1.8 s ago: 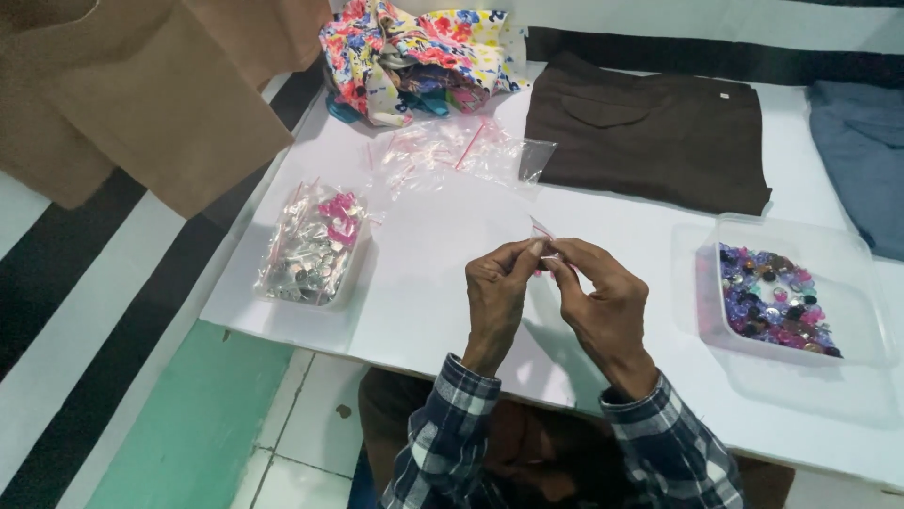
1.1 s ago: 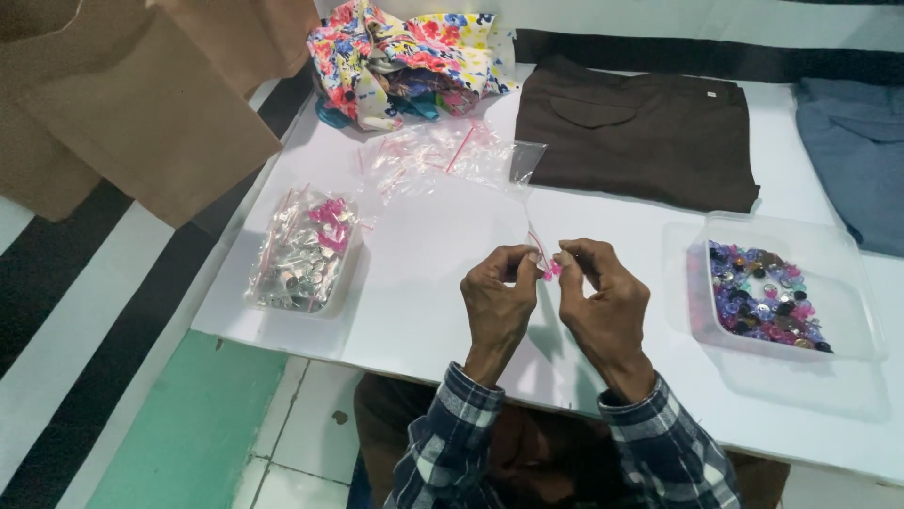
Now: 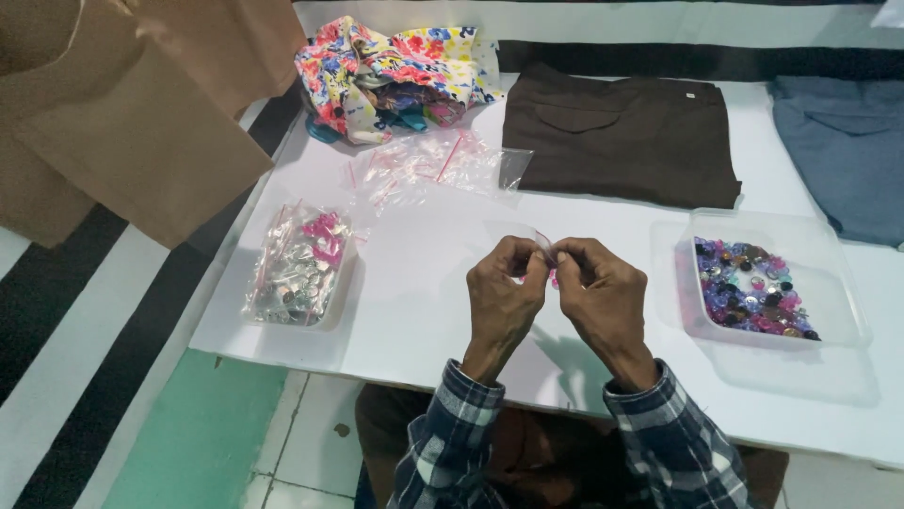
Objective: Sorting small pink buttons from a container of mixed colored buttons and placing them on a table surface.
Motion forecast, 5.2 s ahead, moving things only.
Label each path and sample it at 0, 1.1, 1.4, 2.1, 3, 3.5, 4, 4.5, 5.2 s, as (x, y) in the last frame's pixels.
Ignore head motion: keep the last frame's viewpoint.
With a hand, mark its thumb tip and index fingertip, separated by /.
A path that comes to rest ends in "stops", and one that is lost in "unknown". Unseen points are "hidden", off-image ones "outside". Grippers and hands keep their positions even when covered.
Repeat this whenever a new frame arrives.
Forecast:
small clear zip bag: (544, 247) (544, 204) (520, 213) (520, 214) (514, 223) (519, 228) (507, 237) stops
left hand: (541, 256)/(549, 254) (524, 237)/(521, 222) (502, 226)/(505, 215) (497, 224)/(505, 208) (501, 214)/(510, 202) (507, 223)/(518, 217) (494, 224)/(502, 222) (498, 226)/(502, 217) (504, 226)/(511, 219)
right hand: (563, 256)/(548, 252) (537, 223)/(538, 223) (534, 217)/(535, 207) (539, 235)/(526, 233) (536, 226)/(517, 220) (547, 235)/(528, 228) (529, 237)/(514, 234) (571, 276)/(552, 261) (577, 250)/(572, 240)

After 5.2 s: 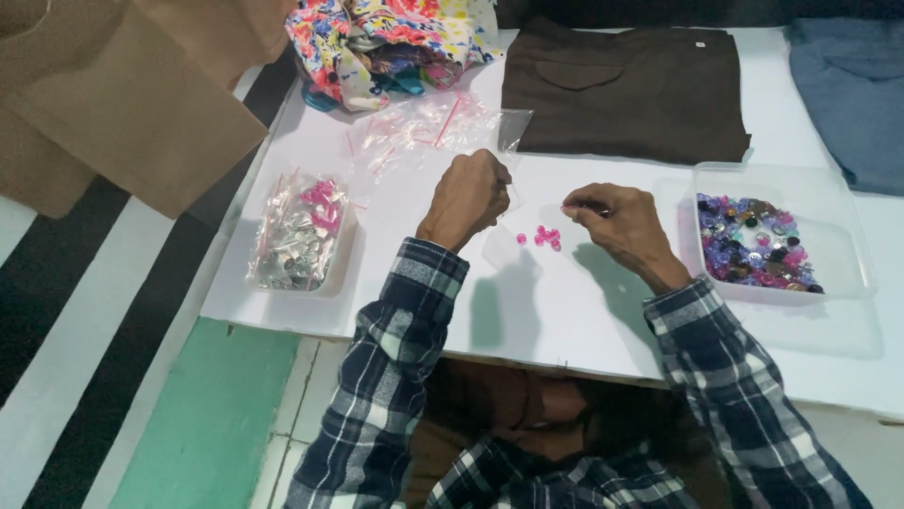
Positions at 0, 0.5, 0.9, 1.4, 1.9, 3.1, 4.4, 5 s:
small clear zip bag: (507, 201) (509, 201) (497, 207) (498, 193) (506, 203) (513, 215) (499, 210) (510, 220)
small pink button: (541, 230) (541, 230) (541, 230) (541, 230) (541, 230) hidden (553, 205) hidden
left hand: (496, 188)/(504, 181) (503, 187)/(512, 184) (494, 185)/(510, 183) (486, 173)/(500, 178) (501, 191)/(509, 189) (506, 190)/(520, 184) (494, 187)/(502, 189) (501, 188)/(515, 186)
right hand: (571, 210)/(566, 200) (520, 184)/(519, 175) (511, 196)/(507, 195) (559, 232)/(557, 217) (567, 246)/(559, 234) (523, 192)/(516, 180) (548, 212)/(548, 195) (515, 196)/(505, 179)

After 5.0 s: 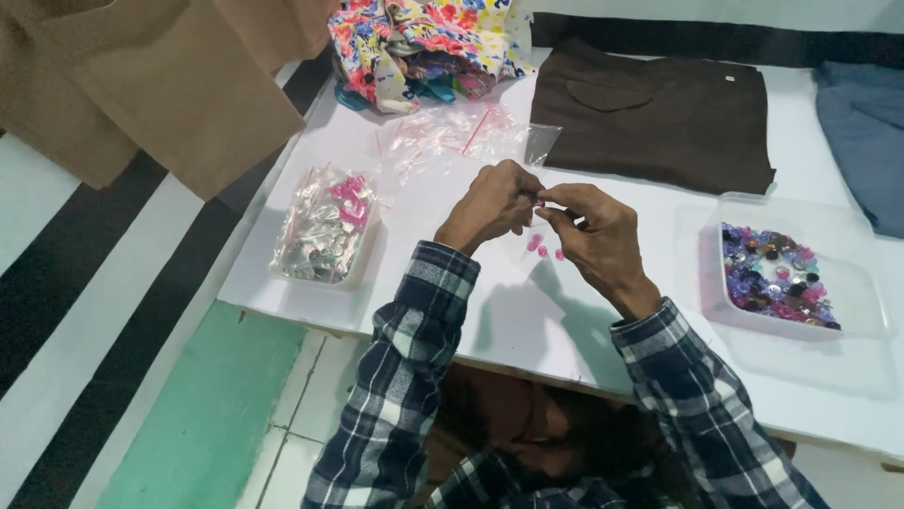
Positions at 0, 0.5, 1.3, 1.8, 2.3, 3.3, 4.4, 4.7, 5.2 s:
small clear zip bag: (537, 232) (516, 220) (512, 225) (525, 227) (533, 229) (537, 256) (338, 233) stops
small pink button: (542, 252) (542, 252) (535, 226) (530, 206) hidden hidden hidden hidden hidden
small pink button: (559, 254) (559, 254) (549, 245) (533, 206) hidden hidden hidden hidden hidden
left hand: (532, 200)/(545, 200) (510, 193)/(522, 194) (506, 199)/(516, 197) (518, 199)/(533, 200) (524, 209)/(538, 200) (539, 235)/(537, 235) (304, 221)/(289, 203) (311, 227)/(298, 210) (307, 222)/(295, 202)
right hand: (546, 208)/(539, 192) (574, 242)/(572, 228) (549, 245)/(546, 235) (539, 215)/(529, 197) (557, 209)/(548, 188) (546, 236)/(544, 231) (338, 267)/(335, 243) stops

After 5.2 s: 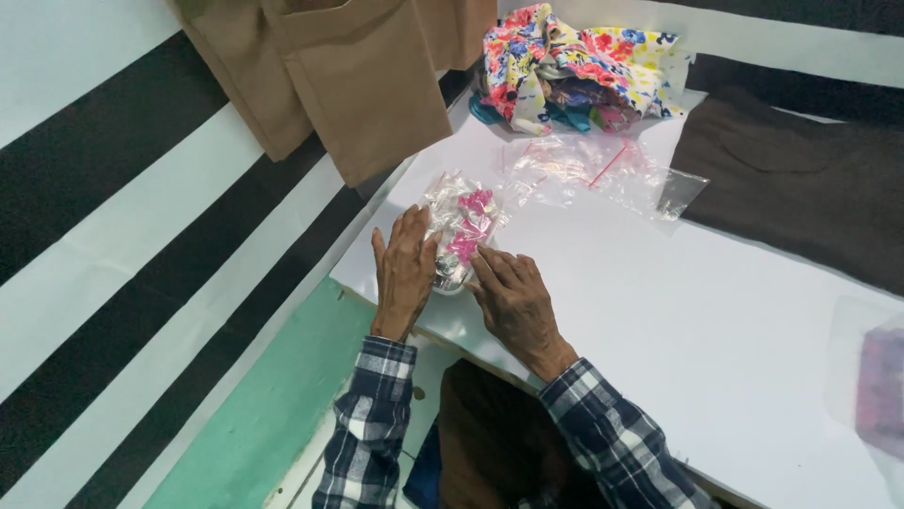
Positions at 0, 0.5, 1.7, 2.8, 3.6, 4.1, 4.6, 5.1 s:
left hand: (439, 231)/(429, 209) (495, 234)/(489, 213) outside outside outside outside outside outside
right hand: (465, 284)/(467, 256) (518, 258)/(525, 227) outside outside outside outside outside outside

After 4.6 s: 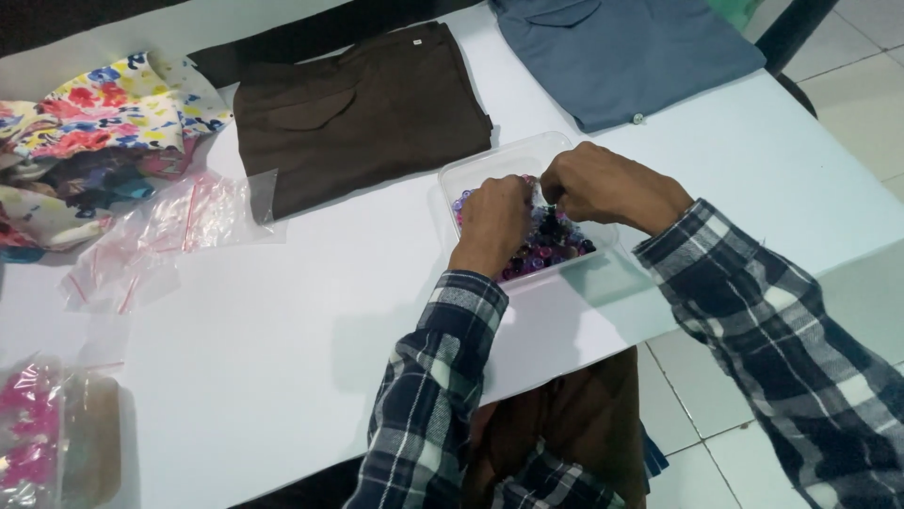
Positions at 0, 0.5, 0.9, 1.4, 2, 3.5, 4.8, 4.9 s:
left hand: (514, 203)/(524, 207) (532, 207)/(539, 204) (514, 212)/(526, 201) (521, 205)/(530, 202) (550, 195)/(544, 200) (338, 283)/(330, 275) (491, 213)/(510, 195) (496, 208)/(511, 200)
right hand: (558, 207)/(549, 206) (569, 193)/(567, 193) (562, 198)/(557, 199) (557, 197)/(558, 195) (573, 192)/(573, 189) (336, 277)/(329, 263) (545, 206)/(523, 200) (545, 186)/(526, 195)

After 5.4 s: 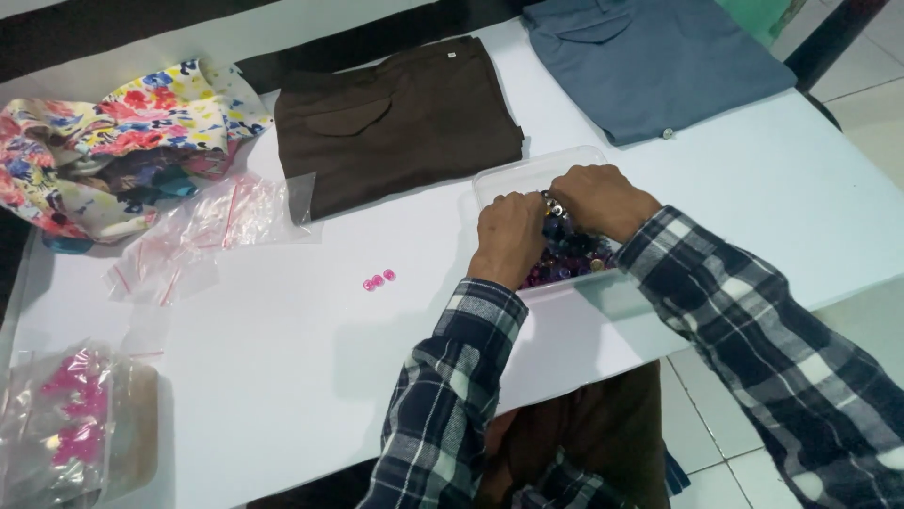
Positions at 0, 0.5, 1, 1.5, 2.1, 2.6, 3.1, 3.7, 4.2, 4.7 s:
small pink button: hidden hidden hidden hidden hidden hidden (398, 266) (354, 298) (361, 298) (368, 298)
small pink button: hidden hidden hidden hidden hidden hidden (427, 247) (383, 274) stops
left hand: (525, 227)/(528, 223) (537, 221)/(541, 222) (564, 215)/(571, 213) (576, 198)/(570, 173) (541, 225)/(551, 215) (547, 208)/(557, 197) (409, 266)/(401, 260) (377, 291)/(361, 275) (381, 297)/(361, 277) (458, 244)/(458, 232)
right hand: (574, 211)/(569, 208) (578, 201)/(564, 197) (588, 195)/(584, 192) (572, 184)/(562, 182) (586, 210)/(589, 216) (573, 200)/(572, 196) (417, 256)/(413, 247) (376, 289)/(372, 275) (390, 295)/(376, 272) (531, 210)/(518, 206)

